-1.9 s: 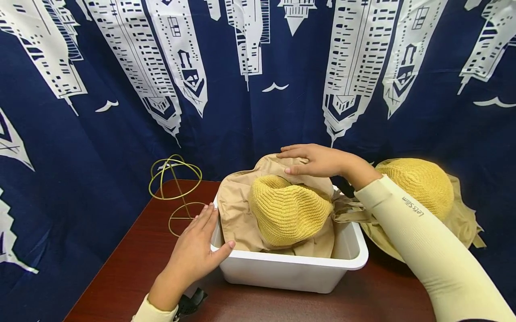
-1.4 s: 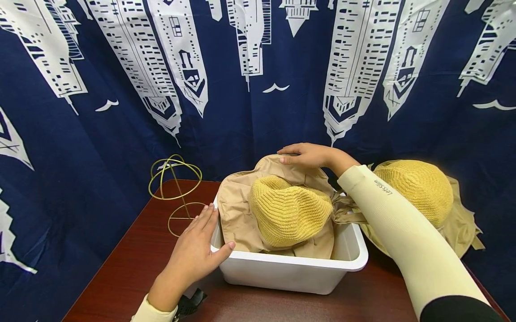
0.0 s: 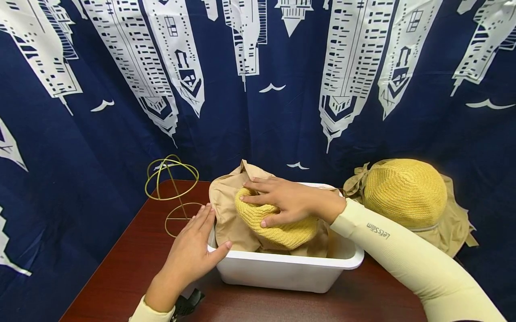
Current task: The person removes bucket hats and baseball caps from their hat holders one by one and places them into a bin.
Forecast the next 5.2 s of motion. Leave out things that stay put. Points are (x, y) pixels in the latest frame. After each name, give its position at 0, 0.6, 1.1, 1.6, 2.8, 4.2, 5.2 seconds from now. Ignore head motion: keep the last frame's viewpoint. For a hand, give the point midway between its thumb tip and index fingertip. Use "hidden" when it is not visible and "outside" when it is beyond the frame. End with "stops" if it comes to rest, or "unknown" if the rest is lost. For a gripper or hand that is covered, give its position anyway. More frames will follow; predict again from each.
yellow knit bucket hat with beige brim: (271, 220) (265, 224) (267, 226) (275, 225) (272, 231) (281, 225) (281, 225)
right hand: (257, 211) (252, 228) (255, 230) (242, 194) (256, 226) (333, 174) (407, 172)

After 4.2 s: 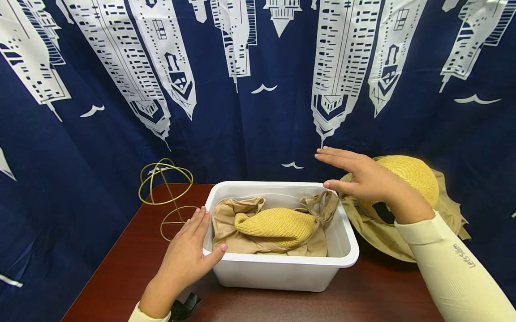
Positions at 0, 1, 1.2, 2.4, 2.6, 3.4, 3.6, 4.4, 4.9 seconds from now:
yellow knit bucket hat with khaki brim and bow: (407, 192) (407, 192) (407, 192) (392, 202) (391, 202) (392, 199) (393, 199) (396, 191) (397, 182)
right hand: (326, 172) (399, 169) (398, 173) (400, 174) (403, 173) (413, 162) (414, 160) (421, 150) (426, 138)

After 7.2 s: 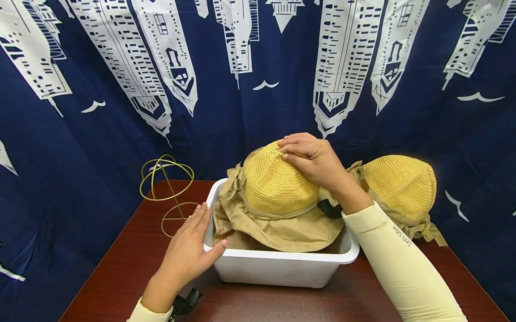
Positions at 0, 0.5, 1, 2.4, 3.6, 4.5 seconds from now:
yellow knit bucket hat with khaki brim and bow: (279, 193) (273, 203) (273, 204) stops
right hand: (287, 154) (274, 171) (275, 179) (264, 207) (263, 202) (273, 169)

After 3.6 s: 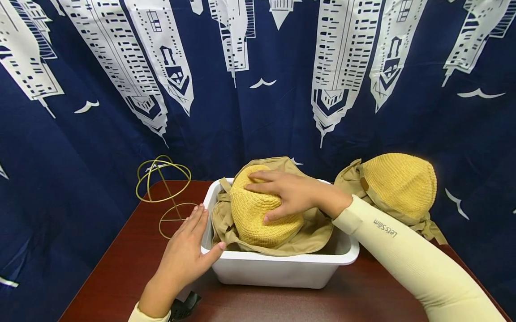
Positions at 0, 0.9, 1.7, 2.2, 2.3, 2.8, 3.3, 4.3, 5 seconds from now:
yellow knit bucket hat with khaki brim and bow: (270, 208) (272, 208) (272, 207) (270, 211) (269, 211) (267, 215) (265, 219) (268, 223) (264, 223)
right hand: (261, 202) (271, 169) (270, 172) (263, 185) (262, 192) (257, 216) (257, 224) (257, 219) (255, 233)

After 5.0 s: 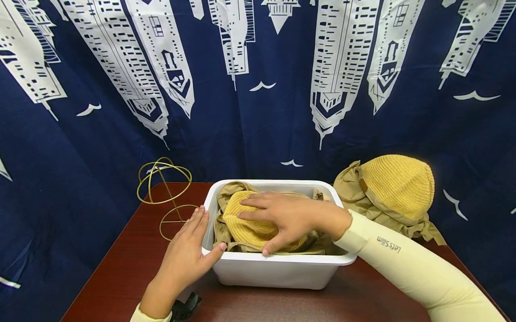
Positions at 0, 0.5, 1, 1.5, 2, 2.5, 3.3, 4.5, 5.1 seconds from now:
right hand: (255, 233) (257, 226) (258, 227) (258, 228) (268, 202) (312, 175) (394, 159) (410, 162) (408, 161)

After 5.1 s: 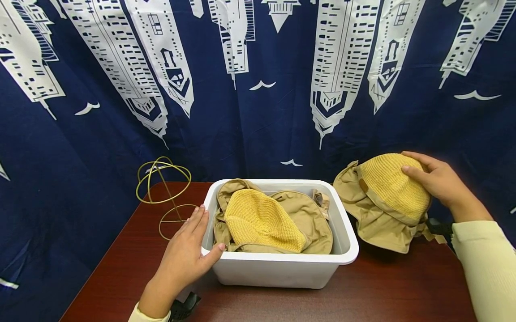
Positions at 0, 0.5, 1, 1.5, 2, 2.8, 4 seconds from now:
yellow knit bucket hat with khaki brim and brown tag: (389, 197) (388, 194) (388, 192) (389, 189) (392, 185) (400, 172) (355, 147)
right hand: (408, 160) (407, 157) (406, 157) (410, 152) (415, 146) (428, 130) (371, 100)

